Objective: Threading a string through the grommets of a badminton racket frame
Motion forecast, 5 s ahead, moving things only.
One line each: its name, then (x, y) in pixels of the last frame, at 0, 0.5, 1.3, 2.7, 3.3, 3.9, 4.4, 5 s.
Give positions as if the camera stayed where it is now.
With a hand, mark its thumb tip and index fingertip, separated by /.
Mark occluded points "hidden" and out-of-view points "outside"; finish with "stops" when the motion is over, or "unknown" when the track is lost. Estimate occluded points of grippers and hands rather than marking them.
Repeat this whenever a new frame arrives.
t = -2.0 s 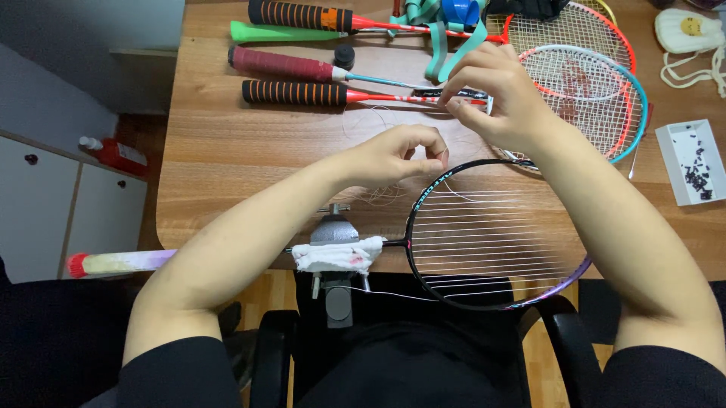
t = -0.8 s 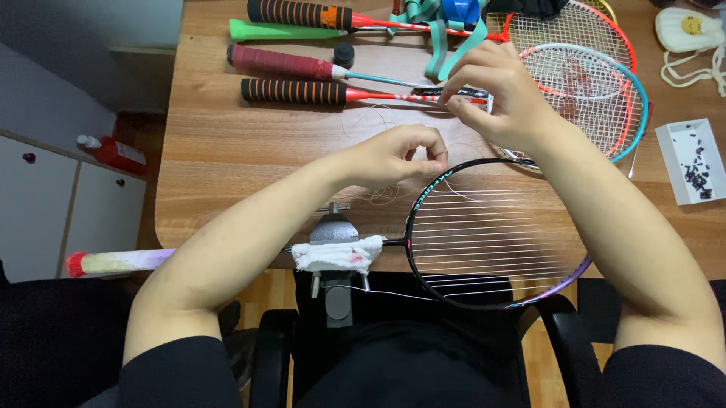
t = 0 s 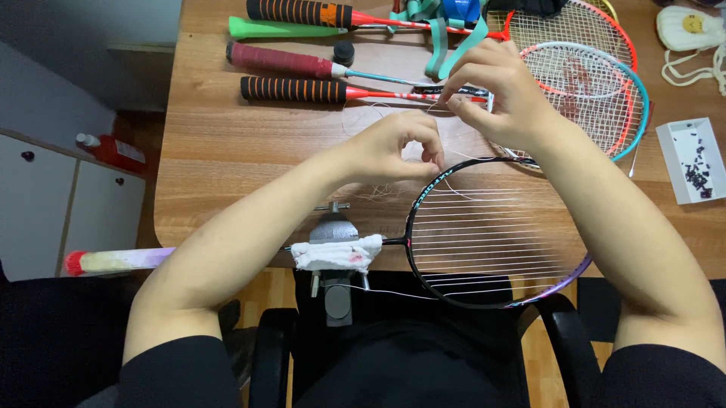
thin white racket string: (440, 171) (441, 171) (443, 171) (440, 171) (441, 171) (441, 165) (445, 152) (444, 121)
left hand: (443, 171)/(439, 171) (442, 171)/(440, 173) (441, 164)/(441, 169) (438, 170)/(435, 173) (439, 174)/(436, 176) (442, 171)/(444, 174) (446, 152)/(444, 151) (443, 122)/(436, 123)
right hand: (446, 99)/(443, 105) (447, 99)/(443, 106) (448, 98)/(444, 105) (446, 100)/(443, 105) (448, 99)/(443, 105) (498, 111)/(499, 112) (448, 150)/(456, 151) (455, 121)/(455, 125)

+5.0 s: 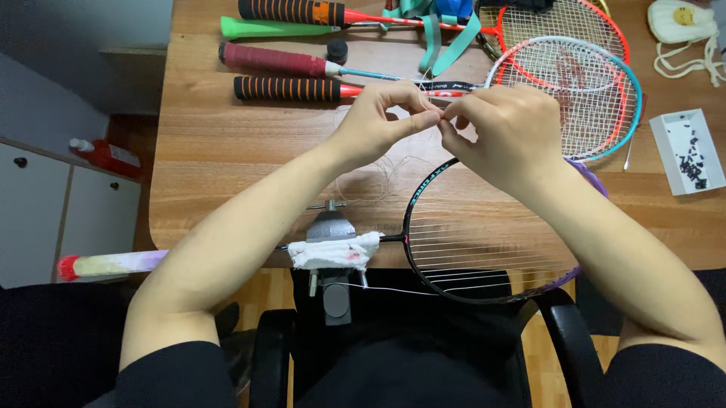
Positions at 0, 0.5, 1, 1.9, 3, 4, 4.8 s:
thin white racket string: (440, 117) (440, 108) (450, 96) (444, 125) (444, 129) (440, 157) (439, 159)
left hand: (440, 117)/(432, 119) (439, 109)/(434, 107) (446, 101)/(455, 89) (442, 128)/(441, 124) (441, 131)/(439, 125) (433, 165)/(432, 162) (435, 169)/(434, 164)
right hand: (451, 116)/(452, 120) (442, 116)/(441, 117) (449, 115)/(451, 118) (447, 128)/(455, 131) (465, 115)/(452, 126) stops

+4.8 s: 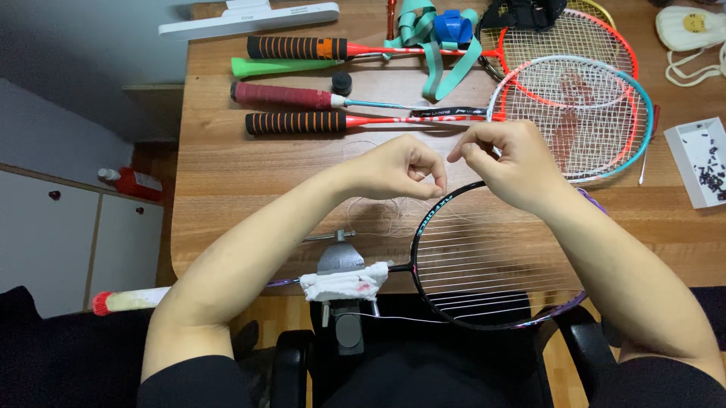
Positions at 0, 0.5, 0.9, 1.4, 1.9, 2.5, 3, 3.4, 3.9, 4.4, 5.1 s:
right hand: (466, 147)/(453, 157) (464, 148)/(454, 159) (465, 147)/(454, 158) (465, 148)/(453, 158) (465, 148)/(453, 158) (467, 146)/(452, 154) (467, 146)/(451, 153) (467, 147)/(451, 153) (468, 148)/(451, 152) (465, 161)/(465, 165) (459, 208)/(459, 209)

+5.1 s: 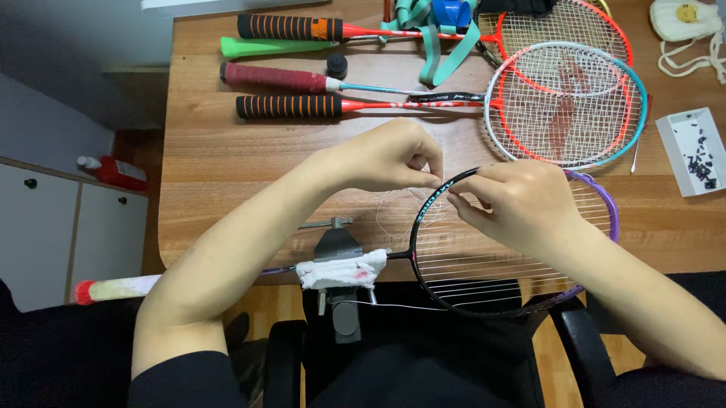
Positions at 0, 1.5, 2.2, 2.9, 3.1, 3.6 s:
right hand: (458, 196)/(459, 196) (457, 187)/(477, 200) (454, 186)/(477, 205) (459, 198)/(466, 196) stops

